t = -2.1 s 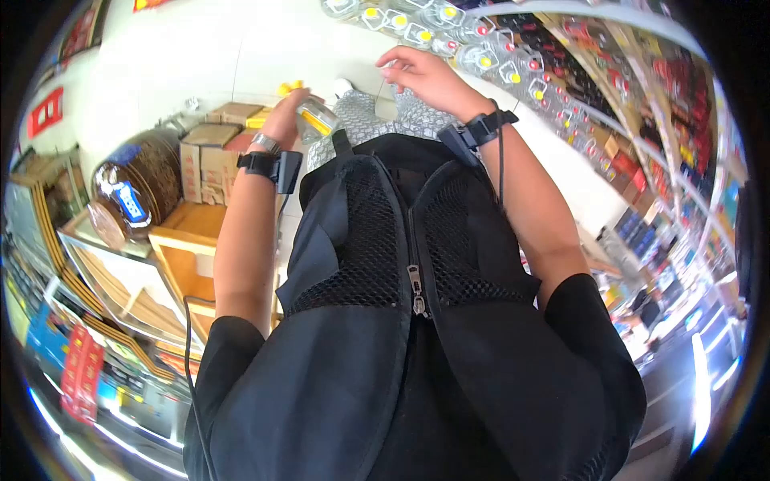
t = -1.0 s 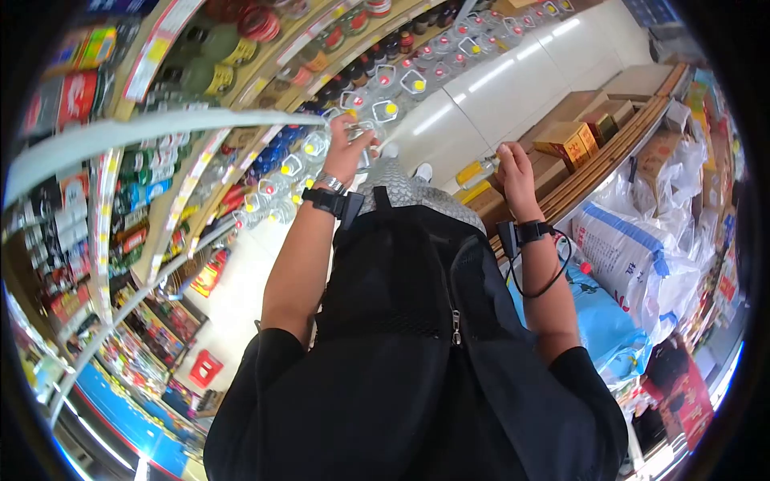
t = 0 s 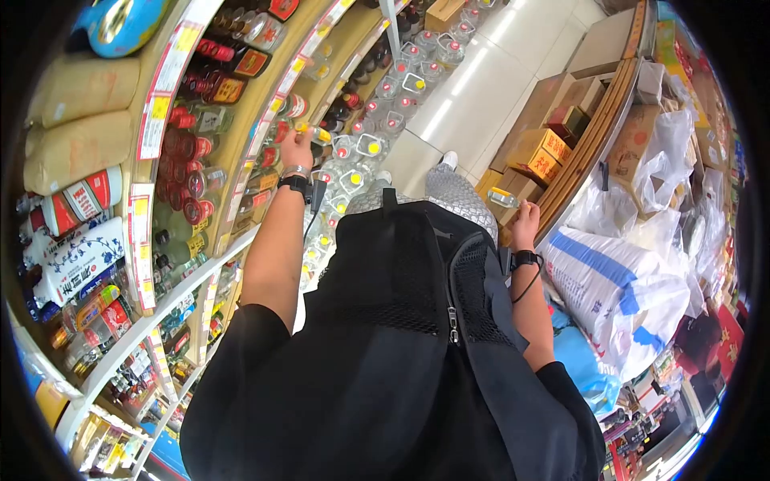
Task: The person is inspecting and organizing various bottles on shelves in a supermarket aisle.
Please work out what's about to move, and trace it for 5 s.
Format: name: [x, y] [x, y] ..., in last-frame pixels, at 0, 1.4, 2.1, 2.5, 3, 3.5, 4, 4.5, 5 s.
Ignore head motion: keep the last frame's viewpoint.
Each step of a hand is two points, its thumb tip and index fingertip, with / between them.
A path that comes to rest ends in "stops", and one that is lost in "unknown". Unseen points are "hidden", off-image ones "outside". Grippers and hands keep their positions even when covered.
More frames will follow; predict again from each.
small clear bottle with yellow cap and label: [504, 198] [516, 196] [519, 195] [520, 175] [524, 162] [524, 174] [513, 139] [429, 92] [324, 90]
left hand: [314, 125]/[307, 126] [300, 97]/[297, 98] [292, 83]/[286, 88] [303, 64]/[298, 67] [313, 65]/[300, 68] [296, 80]/[290, 85] [375, 80]/[378, 74] [424, 104]/[426, 88] [322, 82]/[319, 87]
right hand: [524, 197]/[521, 200] [532, 204]/[531, 208] [533, 204]/[533, 206] [533, 181]/[534, 184] [538, 171]/[540, 173] [536, 180]/[538, 183] [521, 141]/[525, 143] [430, 98]/[436, 88] [526, 171]/[525, 174]

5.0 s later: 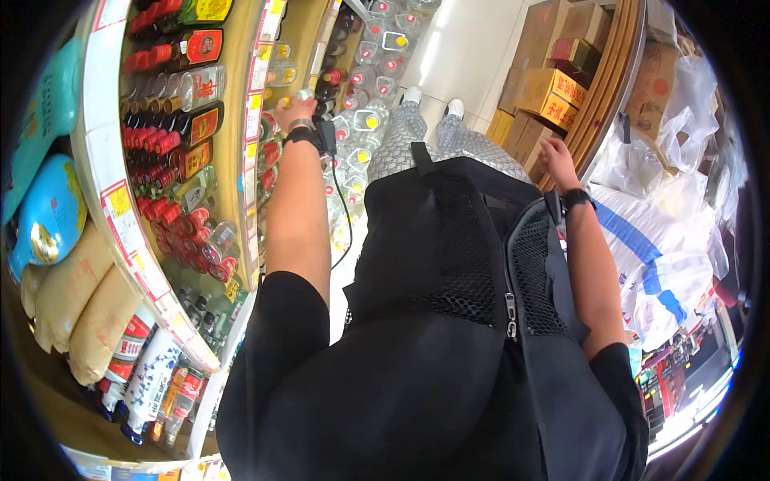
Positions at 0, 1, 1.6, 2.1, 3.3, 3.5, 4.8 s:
small clear bottle with yellow cap and label: [297, 99] [270, 101] [272, 97] [272, 97] hidden hidden hidden
left hand: [291, 90]/[291, 95] [265, 92]/[263, 90] [331, 109]/[330, 108] [312, 105]/[306, 103] [310, 105]/[300, 101] [349, 158]/[348, 153] [375, 285]/[365, 276]
right hand: [541, 137]/[540, 138] [546, 185]/[544, 186] [545, 154]/[544, 153] [554, 128]/[551, 126] [540, 189]/[540, 189] [538, 170]/[538, 172] [375, 352]/[343, 361]

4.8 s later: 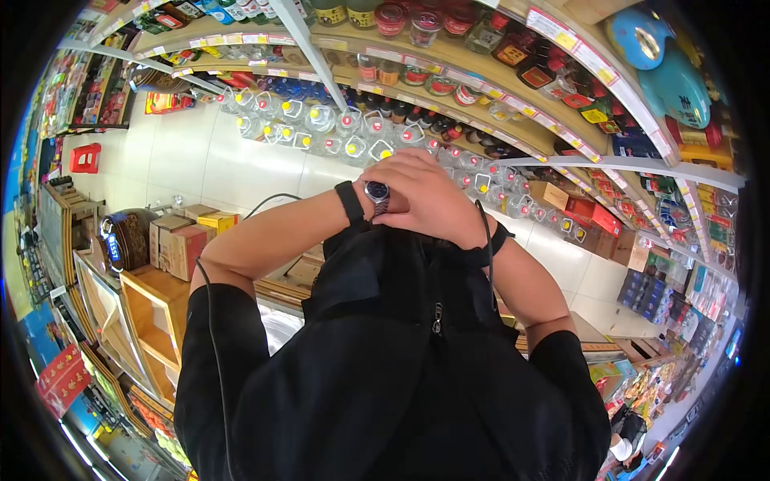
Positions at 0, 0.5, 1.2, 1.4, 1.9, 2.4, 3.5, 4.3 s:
clear flat bottle with gold cap: [561, 87] [561, 87] [561, 87] [561, 87] [561, 87] [558, 85] [533, 110] [377, 91]
left hand: [416, 201]/[426, 191] [457, 150]/[454, 143] [551, 172]/[549, 166] [552, 163]/[551, 154] [492, 150]/[495, 143] [478, 144]/[476, 140] [474, 128]/[481, 117] [388, 82]/[392, 70]
right hand: [385, 218]/[370, 175] [503, 111]/[503, 95] [581, 97]/[586, 90] [576, 95]/[581, 92] [571, 91]/[580, 80] [564, 81]/[575, 74] [551, 100]/[556, 92] [492, 34]/[506, 35]

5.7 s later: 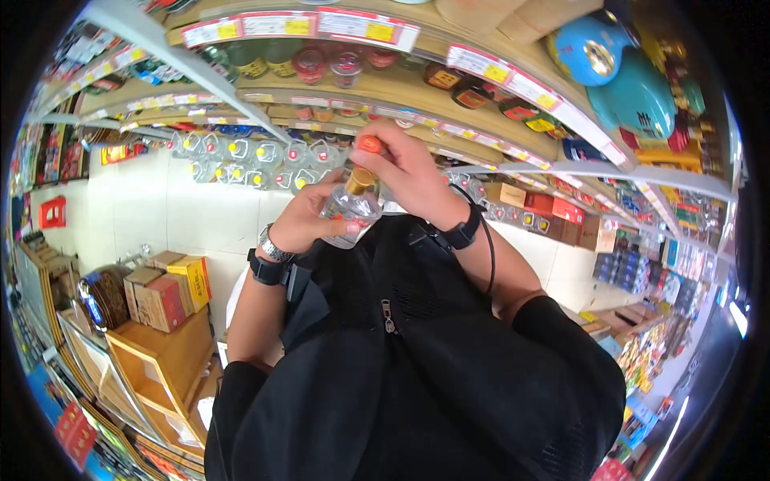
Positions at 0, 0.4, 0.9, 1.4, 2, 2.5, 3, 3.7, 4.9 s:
clear flat bottle with gold cap: [350, 210] [360, 189] [384, 184] [501, 123] [496, 104] [488, 108] stops
clear bottle with red cap and white label: [365, 161] [351, 149] [348, 156] [324, 165] [324, 168] [341, 168] [382, 132] [410, 68] [411, 64]
left hand: [358, 228]/[367, 198] [366, 194]/[369, 175] [361, 183]/[365, 161] [331, 176]/[329, 156] [331, 181]/[330, 162] [345, 181]/[354, 173] [330, 172]/[340, 157] [299, 172]/[308, 161] [348, 161]/[358, 158]
right hand: [358, 151]/[363, 142] [371, 160]/[376, 124] [381, 162]/[389, 157] [507, 112]/[515, 109] [496, 95]/[509, 96] [415, 123]/[424, 119] [385, 109]/[400, 103] [414, 53]/[435, 53] [447, 67]/[460, 66]

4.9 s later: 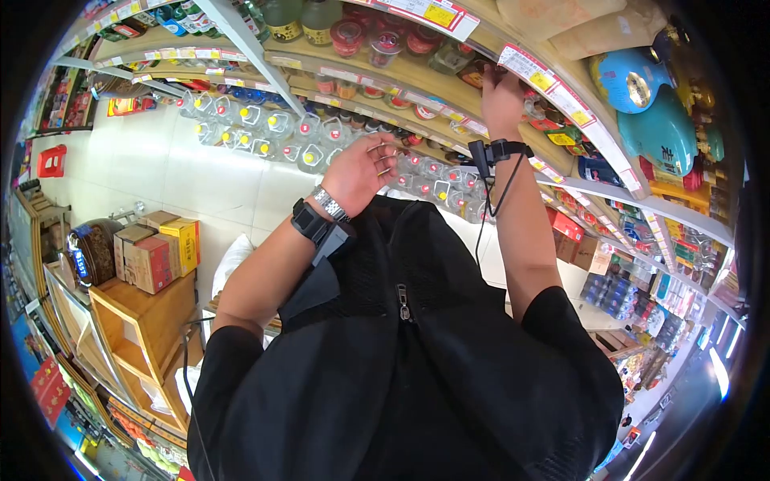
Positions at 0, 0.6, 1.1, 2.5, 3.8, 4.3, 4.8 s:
amber flat bottle with dark red cap: [478, 73] [448, 131] [413, 175] [409, 175] [476, 74] [477, 72] [479, 78]
dark flat bottle with red cap and orange label: [505, 96] [505, 96] [505, 96] [408, 149] [382, 135] [385, 142] [402, 143]
left hand: [376, 138]/[387, 137] [387, 126]/[396, 128] [406, 146]/[426, 145] [381, 127]/[411, 139] [345, 126]/[376, 132] [351, 130]/[381, 137] [371, 127]/[402, 135]
right hand: [486, 65]/[498, 67] [478, 120]/[485, 122] [524, 90]/[533, 98] [452, 158]/[467, 130] [490, 56]/[504, 53] [489, 55]/[501, 55] [428, 136]/[433, 120]

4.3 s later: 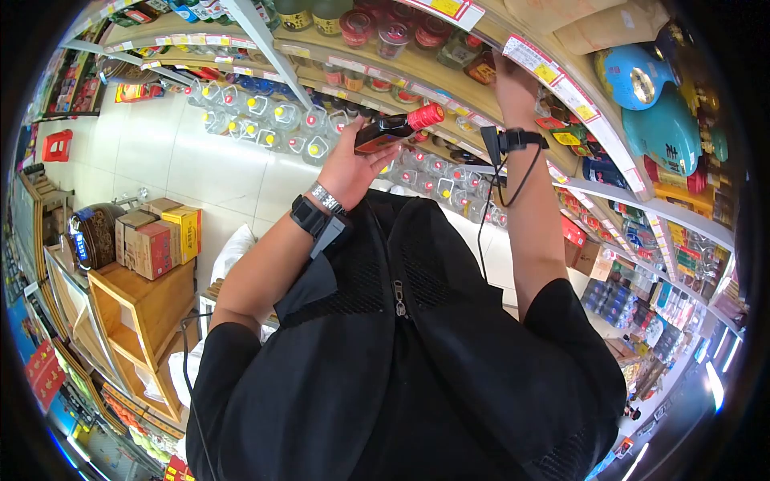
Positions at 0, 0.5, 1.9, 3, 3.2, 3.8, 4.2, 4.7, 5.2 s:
dark flat bottle with red cap and orange label: [390, 131] [407, 132] [506, 93] stops
olive flat bottle with red cap and red label: [554, 118] [554, 118] [576, 142] [597, 195] [542, 208] [438, 220] [441, 219] [427, 218] [438, 202]
left hand: [356, 115]/[385, 124] [376, 114]/[406, 123] [410, 149]/[414, 147] [481, 182]/[484, 179] [475, 178]/[488, 177] [402, 206]/[418, 199] [403, 207]/[417, 200] [388, 209]/[404, 199] [398, 184]/[417, 180]
right hand: [496, 50]/[508, 51] [432, 123]/[438, 108] [567, 127]/[571, 128] [573, 179]/[582, 173] [531, 208]/[538, 188] [502, 106]/[501, 96] [506, 109]/[506, 95] [506, 110]/[505, 96] [589, 151]/[593, 148]

